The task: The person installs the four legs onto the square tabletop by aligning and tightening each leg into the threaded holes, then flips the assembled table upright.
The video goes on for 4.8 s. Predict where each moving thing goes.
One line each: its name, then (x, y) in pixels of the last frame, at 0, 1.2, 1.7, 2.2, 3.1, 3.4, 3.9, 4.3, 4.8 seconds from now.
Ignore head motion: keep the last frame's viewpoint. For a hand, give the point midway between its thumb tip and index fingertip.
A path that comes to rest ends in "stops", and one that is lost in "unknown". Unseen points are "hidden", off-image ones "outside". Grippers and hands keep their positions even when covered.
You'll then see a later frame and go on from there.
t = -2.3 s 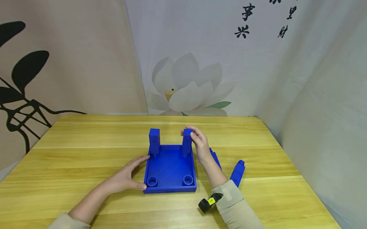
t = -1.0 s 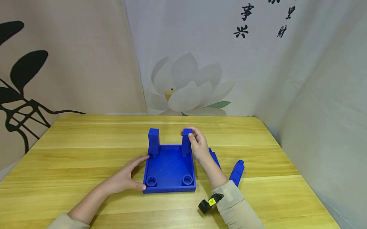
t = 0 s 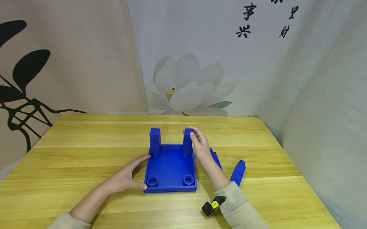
right hand: (186, 129) (196, 140) (204, 151) (214, 158) (227, 177) (228, 182) (228, 186) (229, 187) (229, 184)

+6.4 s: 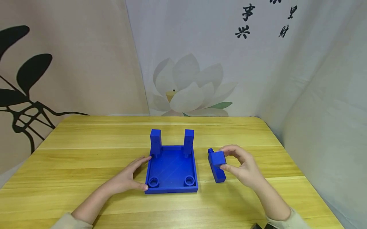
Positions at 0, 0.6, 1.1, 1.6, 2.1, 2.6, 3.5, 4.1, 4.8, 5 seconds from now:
blue square table leg: (220, 162) (206, 158) (194, 158) (182, 157) (168, 160) (159, 163) (152, 171) stops
right hand: (217, 158) (206, 152) (193, 152) (181, 151) (168, 154) (159, 157) (150, 164) (149, 166) (149, 165) (147, 163)

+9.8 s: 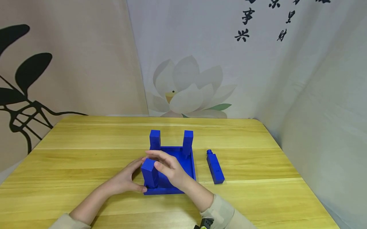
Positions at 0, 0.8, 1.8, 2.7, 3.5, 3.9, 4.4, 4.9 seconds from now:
right hand: (147, 157) (145, 161) (145, 164) (145, 163) (145, 165) (146, 164) (145, 163) (145, 161)

